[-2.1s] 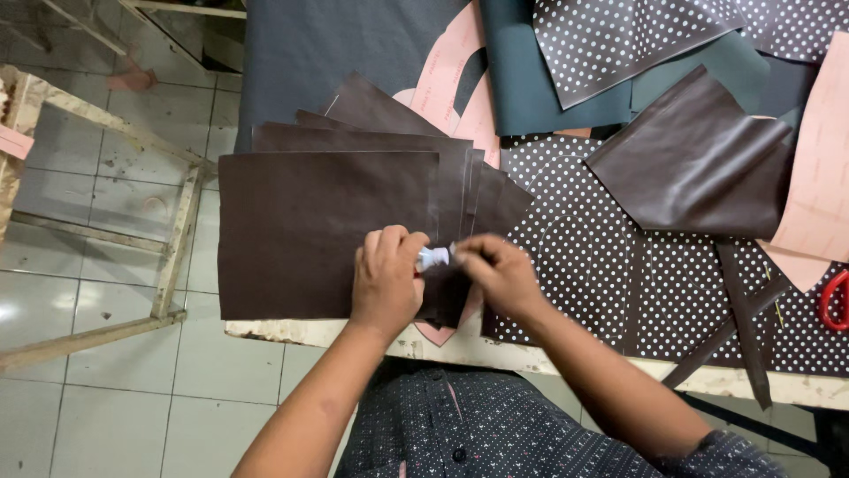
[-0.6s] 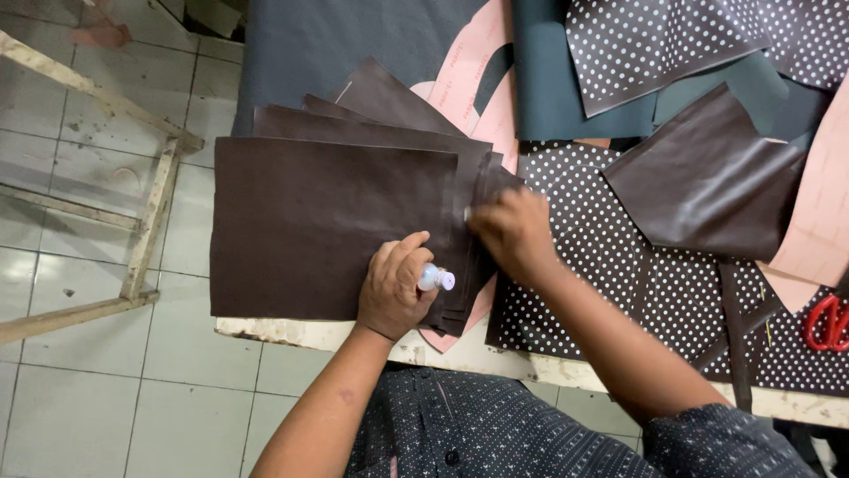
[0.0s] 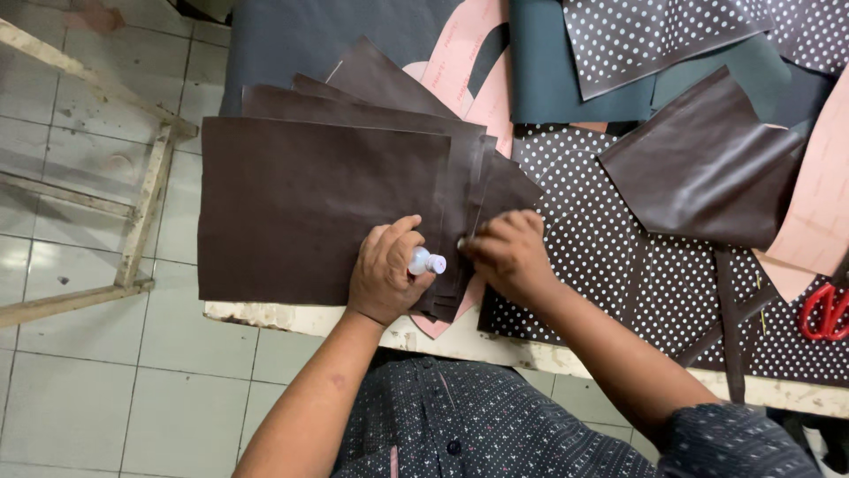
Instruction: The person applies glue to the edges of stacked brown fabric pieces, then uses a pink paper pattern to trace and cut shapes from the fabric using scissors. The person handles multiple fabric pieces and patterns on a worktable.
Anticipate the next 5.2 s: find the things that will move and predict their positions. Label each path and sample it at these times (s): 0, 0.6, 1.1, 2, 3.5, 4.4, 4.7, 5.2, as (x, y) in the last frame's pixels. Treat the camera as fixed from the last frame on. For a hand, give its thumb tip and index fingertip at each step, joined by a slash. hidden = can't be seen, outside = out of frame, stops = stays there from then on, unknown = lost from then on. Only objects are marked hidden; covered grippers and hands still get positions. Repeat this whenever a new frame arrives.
small white wiping cloth: (462, 244) (460, 272) (455, 262) (483, 153) (470, 205) (458, 244) (451, 289) (472, 241)
right hand: (468, 262)/(461, 251) (466, 285)/(461, 276) (464, 285)/(457, 272) (484, 166)/(487, 165) (473, 231)/(466, 223) (481, 247)/(462, 239) (473, 288)/(455, 282) (478, 242)/(469, 238)

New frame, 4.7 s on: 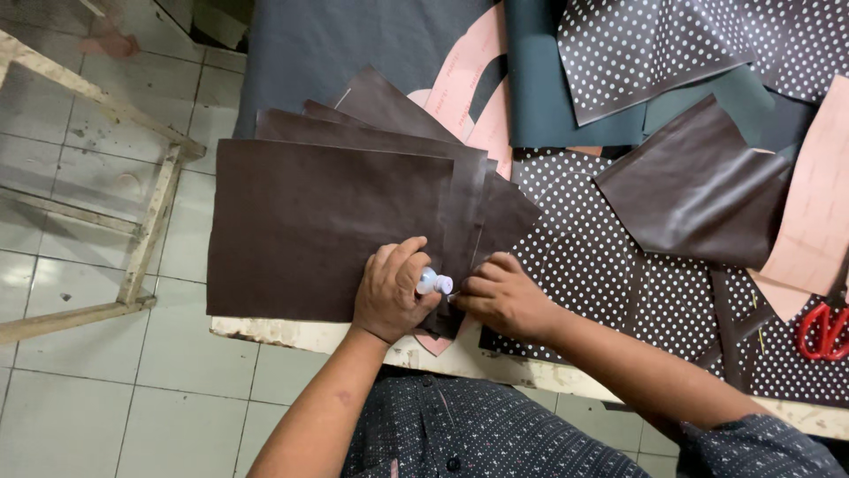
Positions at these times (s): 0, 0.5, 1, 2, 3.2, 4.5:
small plastic bottle: (432, 281) (432, 284) (425, 268) (208, 259) outside hidden
small white wiping cloth: (452, 299) (474, 252) (534, 222) hidden hidden hidden
left hand: (441, 289)/(424, 259) (442, 293)/(425, 263) (445, 281)/(428, 244) (235, 275)/(197, 203) outside (236, 224)/(223, 220)
right hand: (474, 298)/(457, 291) (480, 253)/(471, 249) (548, 224)/(540, 215) (251, 281)/(220, 235) (294, 251)/(316, 212) (441, 257)/(451, 254)

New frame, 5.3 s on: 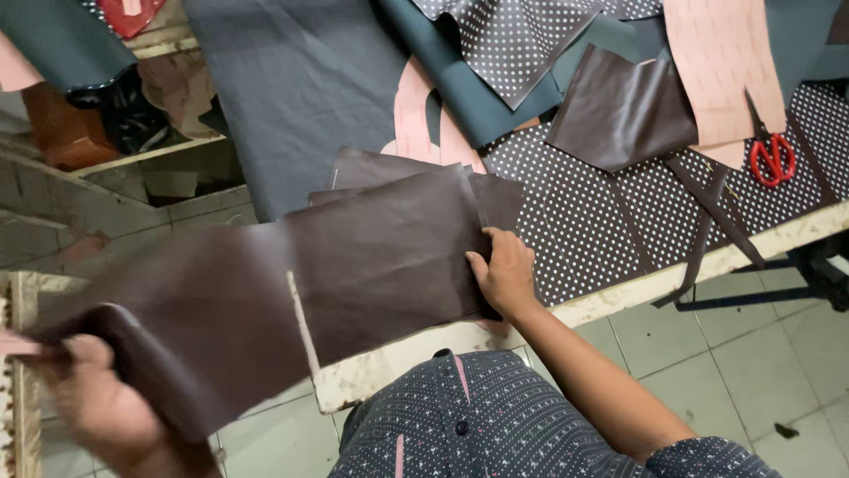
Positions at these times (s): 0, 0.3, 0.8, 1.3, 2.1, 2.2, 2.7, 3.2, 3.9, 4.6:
stack of brown leather rectangles: (391, 263) (391, 263) (391, 263) (392, 262) (389, 278) (394, 276) (395, 262) (404, 268) (360, 336) (425, 206)
brown leather rectangle: (179, 325) (226, 202) (402, 243) (387, 263) (386, 273) (392, 272) (394, 264) (401, 270) hidden hidden
left hand: (85, 341)/(76, 316) (275, 234)/(262, 205) (316, 266)/(313, 248) (309, 295)/(293, 281) (330, 289)/(280, 278) (333, 292)/(284, 273) (334, 291)/(288, 273) (348, 291)/(314, 272) (287, 301)/(299, 284) (354, 160)/(352, 145)
right hand: (468, 254)/(485, 229) (466, 255)/(471, 239) (484, 247)/(484, 234) (467, 250)/(486, 224) (470, 250)/(472, 231) (477, 238)/(481, 218) (458, 246)/(486, 222) (482, 251)/(494, 228) (448, 336)/(453, 255) (530, 219)/(527, 219)

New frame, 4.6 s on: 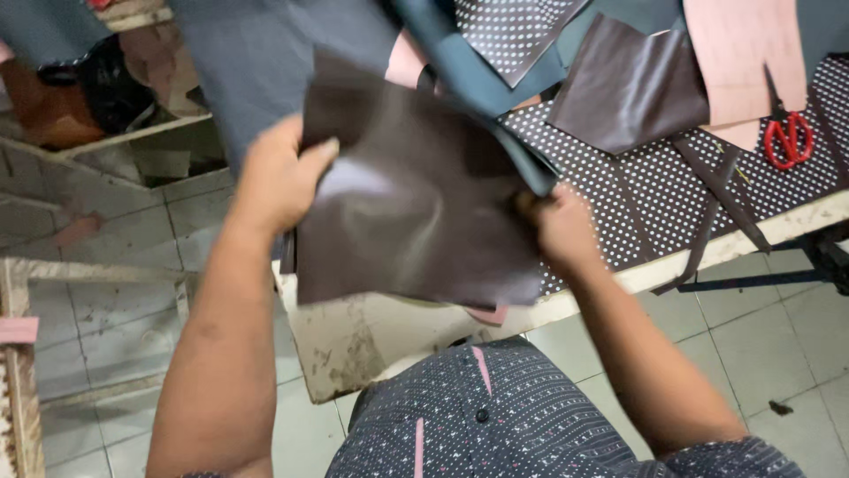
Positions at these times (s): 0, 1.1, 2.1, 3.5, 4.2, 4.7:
stack of brown leather rectangles: (414, 193) (365, 270) (419, 264) (424, 244) (434, 237) (431, 234)
left hand: (334, 144)/(332, 128) (267, 269)/(268, 244) (361, 304)/(352, 305) (394, 297)/(395, 286) (400, 285)/(400, 291) (393, 288)/(394, 292)
right hand: (526, 205)/(523, 205) (472, 275)/(463, 257) (497, 237)/(496, 215) (454, 244)/(458, 213) (418, 293)/(429, 288) (424, 264)/(413, 257)

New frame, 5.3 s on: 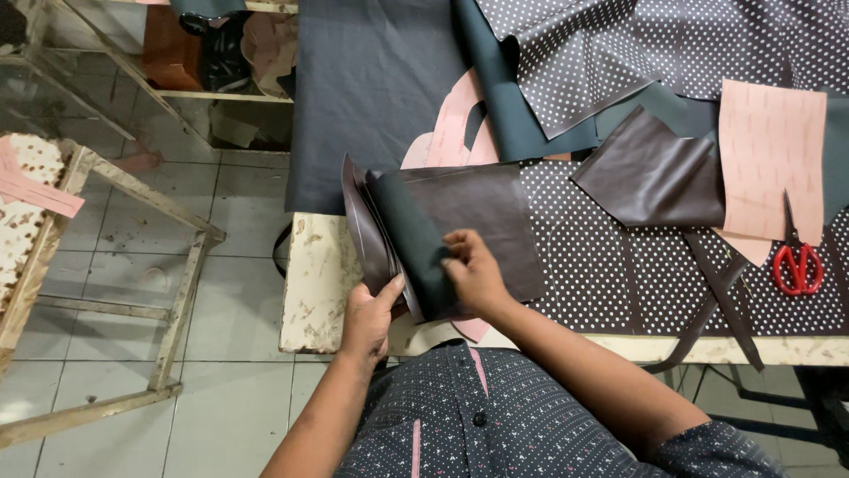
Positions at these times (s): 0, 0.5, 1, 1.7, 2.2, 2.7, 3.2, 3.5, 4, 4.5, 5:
stack of brown leather rectangles: (444, 242) (444, 238) (443, 238) (434, 243) (418, 228) (586, 110) (429, 217) (457, 207) (470, 209) stops
red-handled scissors: (795, 254) (795, 254) (795, 254) (795, 254) (795, 254) (795, 254) (795, 254) (805, 256) (799, 264) outside outside
long brown leather offcut with green backing: (651, 175) (651, 175) (651, 175) (651, 175) (651, 175) (651, 175) (651, 175) (651, 175) (654, 185) (673, 184) (687, 229)
left hand: (399, 277)/(402, 269) (382, 277)/(385, 270) (392, 292)/(401, 288) (338, 274)/(342, 256) (373, 230)/(364, 207) (578, 109)/(566, 80) (375, 253)/(345, 225) (416, 230)/(392, 210) (576, 198)/(543, 178) (580, 216)/(583, 211) (570, 280)/(579, 279)
right hand: (444, 260)/(442, 244) (426, 268)/(427, 259) (410, 269)/(420, 263) (363, 337)/(347, 293) (613, 303)/(637, 285) (617, 326)/(633, 301) (665, 272)/(669, 265) (767, 256)/(779, 245) (785, 283)/(805, 273) (813, 264)/(824, 260) (782, 240)/(788, 234)

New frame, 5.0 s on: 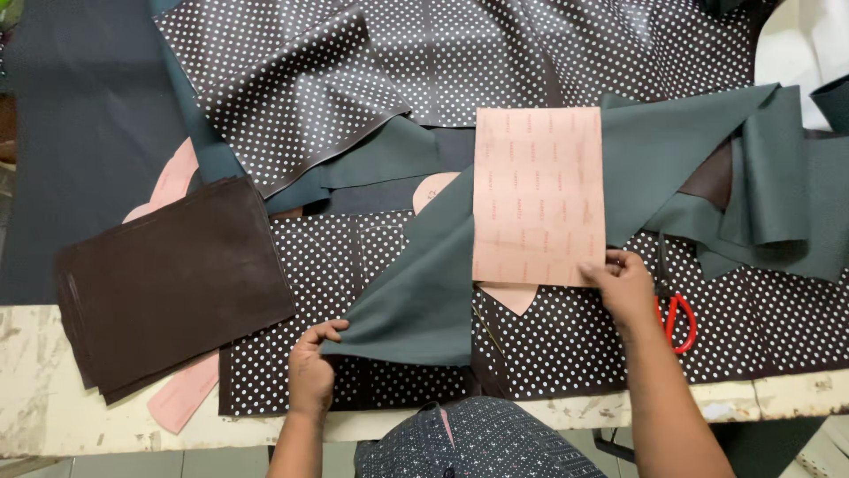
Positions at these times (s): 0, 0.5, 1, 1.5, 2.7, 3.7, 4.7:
pink rectangular paper pattern: (539, 197) (732, 145) (699, 212) (699, 212) (699, 212) (699, 212) (768, 221)
long brown leather offcut with green backing: (444, 272) (521, 207) (536, 204) (526, 189) (578, 174) (487, 215) (436, 231)
polka-dot leather piece with green backing: (378, 159) (378, 159) (378, 159) (376, 153) (487, 212) (358, 62) (358, 62)
left hand: (335, 338)/(338, 338) (321, 315)/(319, 302) (329, 320)/(325, 303) (334, 325)/(329, 304) (313, 306)/(320, 297) (303, 297)/(317, 301) (193, 316)/(177, 300)
right hand: (587, 266)/(605, 255) (716, 241)/(726, 244) (561, 237)/(559, 242) (403, 144)/(407, 123) (523, 217)/(547, 184) (464, 171)/(463, 161) (741, 273)/(731, 268)

